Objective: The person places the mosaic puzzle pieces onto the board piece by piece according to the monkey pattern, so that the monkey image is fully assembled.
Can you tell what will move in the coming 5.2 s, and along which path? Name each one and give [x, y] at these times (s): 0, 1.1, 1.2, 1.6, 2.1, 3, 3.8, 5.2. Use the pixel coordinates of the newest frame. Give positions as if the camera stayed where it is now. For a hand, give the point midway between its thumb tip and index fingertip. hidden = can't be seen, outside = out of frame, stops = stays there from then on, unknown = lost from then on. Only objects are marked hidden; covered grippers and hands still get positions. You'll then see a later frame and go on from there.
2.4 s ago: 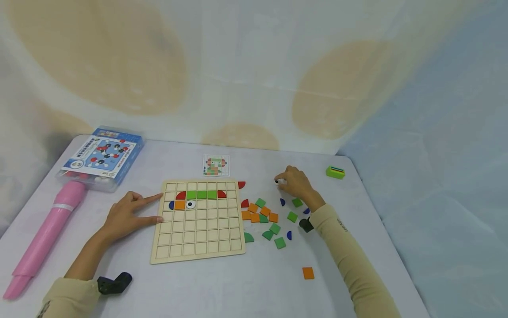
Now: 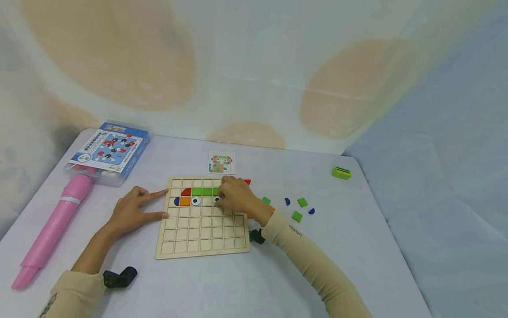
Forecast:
orange square tile: [258, 206] [258, 206] [258, 206] [258, 206] [257, 202] [227, 201] stops
blue semicircle tile: [287, 201] [287, 201] [287, 201] [287, 201] [287, 201] [287, 201] [287, 201] [241, 197]
right hand: [219, 203] [243, 190] [251, 192] [259, 205] [256, 204] [227, 201] [281, 193] [243, 200]

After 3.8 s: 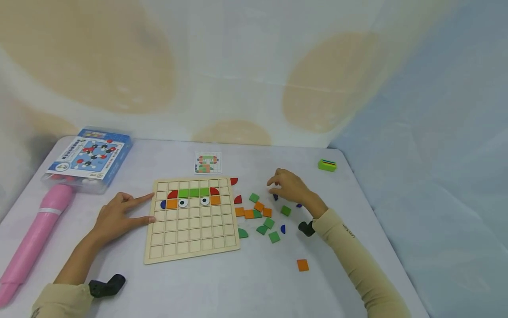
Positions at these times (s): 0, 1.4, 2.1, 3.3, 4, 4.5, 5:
blue semicircle tile: [275, 197] [229, 196] [223, 199] stops
right hand: [268, 189] [230, 198] [225, 199] [255, 192] [235, 182] [235, 183] [237, 187]

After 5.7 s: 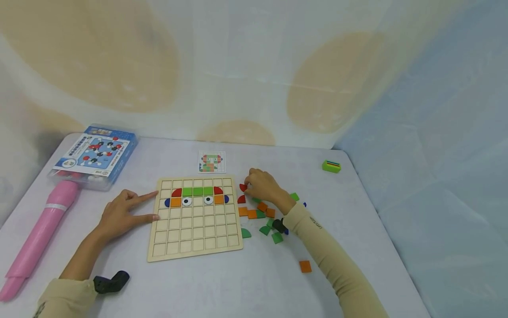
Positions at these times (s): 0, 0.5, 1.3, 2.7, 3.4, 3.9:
red quarter-circle tile: [243, 187] [232, 187] [176, 212] stops
right hand: [245, 189] [235, 190] [183, 214] [178, 213] [178, 211] [234, 193]

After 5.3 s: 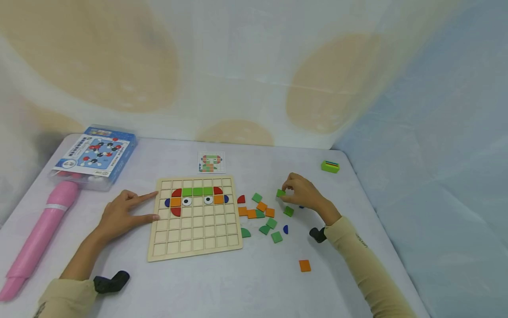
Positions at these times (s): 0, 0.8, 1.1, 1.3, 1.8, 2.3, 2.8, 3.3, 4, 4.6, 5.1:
lime green square tile: [281, 193] [190, 210] stops
teal green square tile: [257, 198] [257, 198] [257, 198] [257, 198] [257, 198] [257, 198] [257, 198] [258, 197] [248, 196] [210, 209] [208, 209]
right hand: [281, 196] [193, 212] [189, 214] [189, 214] [217, 199] [261, 194] [260, 197] [260, 199] [250, 199] [213, 209] [212, 211]

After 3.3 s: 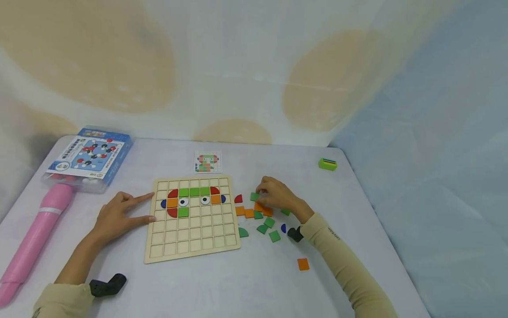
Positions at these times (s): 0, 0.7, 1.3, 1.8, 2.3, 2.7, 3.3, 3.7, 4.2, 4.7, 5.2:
teal green square tile: [255, 196] [245, 195] [207, 209] stops
right hand: [257, 198] [247, 198] [210, 210] [209, 212] [208, 211] [222, 201] [257, 199] [246, 201] [239, 200] stops

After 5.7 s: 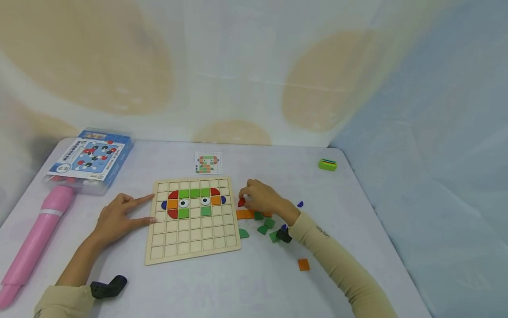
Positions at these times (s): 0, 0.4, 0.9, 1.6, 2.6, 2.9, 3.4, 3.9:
red quarter-circle tile: [241, 202] [245, 200] [246, 199] [247, 196] [217, 209] stops
right hand: [243, 202] [247, 197] [248, 200] [245, 200] [216, 211] [220, 210] [213, 211] [215, 211]

